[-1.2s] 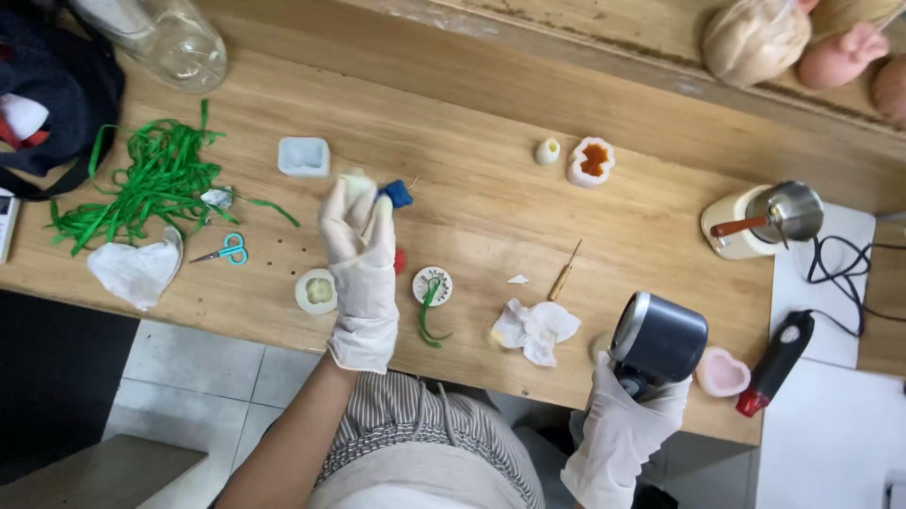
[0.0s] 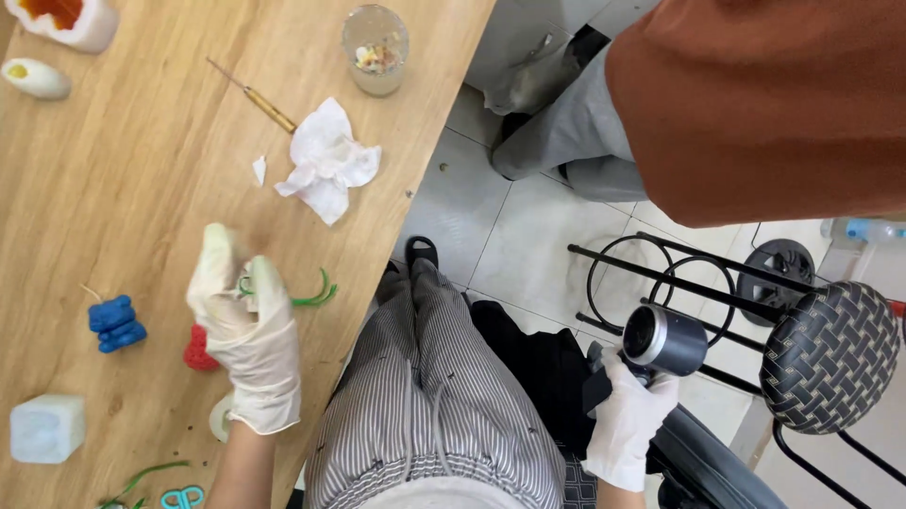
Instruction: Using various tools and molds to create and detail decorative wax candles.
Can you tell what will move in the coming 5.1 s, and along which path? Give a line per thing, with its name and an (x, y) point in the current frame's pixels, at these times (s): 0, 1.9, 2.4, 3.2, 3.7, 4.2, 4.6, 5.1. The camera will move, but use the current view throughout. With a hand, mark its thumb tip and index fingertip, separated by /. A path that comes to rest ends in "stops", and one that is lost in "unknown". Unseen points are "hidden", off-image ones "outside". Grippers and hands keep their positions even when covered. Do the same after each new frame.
dark blue handheld blower: (661, 344) hidden (693, 507) outside outside outside outside outside
blue bear candle: (116, 324) (116, 324) (116, 324) (116, 324) (116, 324) (116, 324) (240, 392) (284, 369)
left hand: (261, 266)/(222, 245) (435, 241)/(424, 243) outside unknown

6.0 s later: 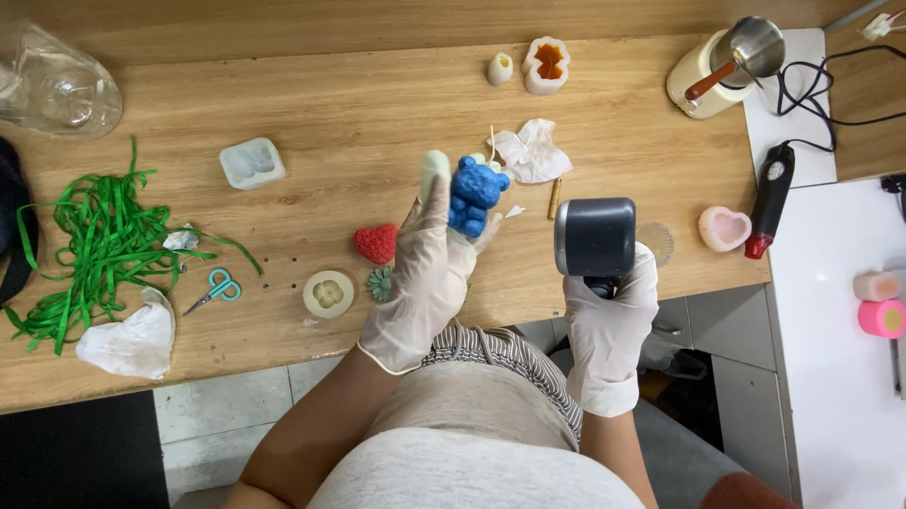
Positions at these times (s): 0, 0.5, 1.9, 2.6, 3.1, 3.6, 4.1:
dark blue handheld blower: (596, 240) (594, 236) (565, 227) (582, 205) (608, 209) (600, 229) (607, 279)
blue bear candle: (476, 195) (498, 203) (499, 198) (503, 205) (510, 204) (526, 217) (531, 266)
left hand: (449, 163)/(478, 177) (462, 182)/(489, 169) (461, 178)/(491, 176) (466, 179)/(497, 173) (468, 188)/(496, 177) (502, 194)/(533, 178) (516, 241)/(545, 229)
right hand: (567, 259)/(593, 243) (568, 253)/(597, 238) (561, 235)/(595, 220) (574, 222)/(607, 205) (600, 229)/(629, 214) (600, 264)/(620, 226) (647, 290)/(621, 282)

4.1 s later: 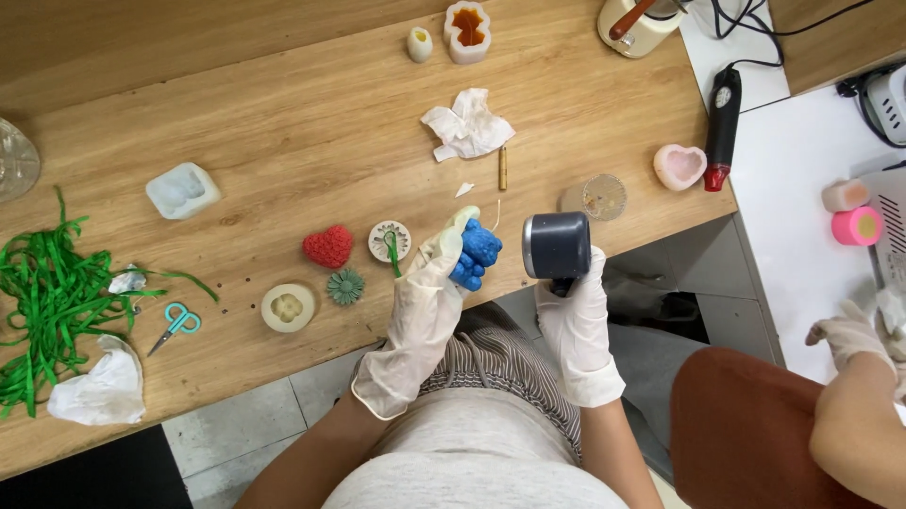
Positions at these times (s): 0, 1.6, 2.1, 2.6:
dark blue handheld blower: (558, 247) (490, 231) hidden hidden
blue bear candle: (474, 253) (454, 283) hidden hidden
left hand: (451, 231)/(481, 212) (445, 283)/(435, 253) unknown
right hand: (598, 251)/(573, 248) (512, 246)/(508, 229) unknown

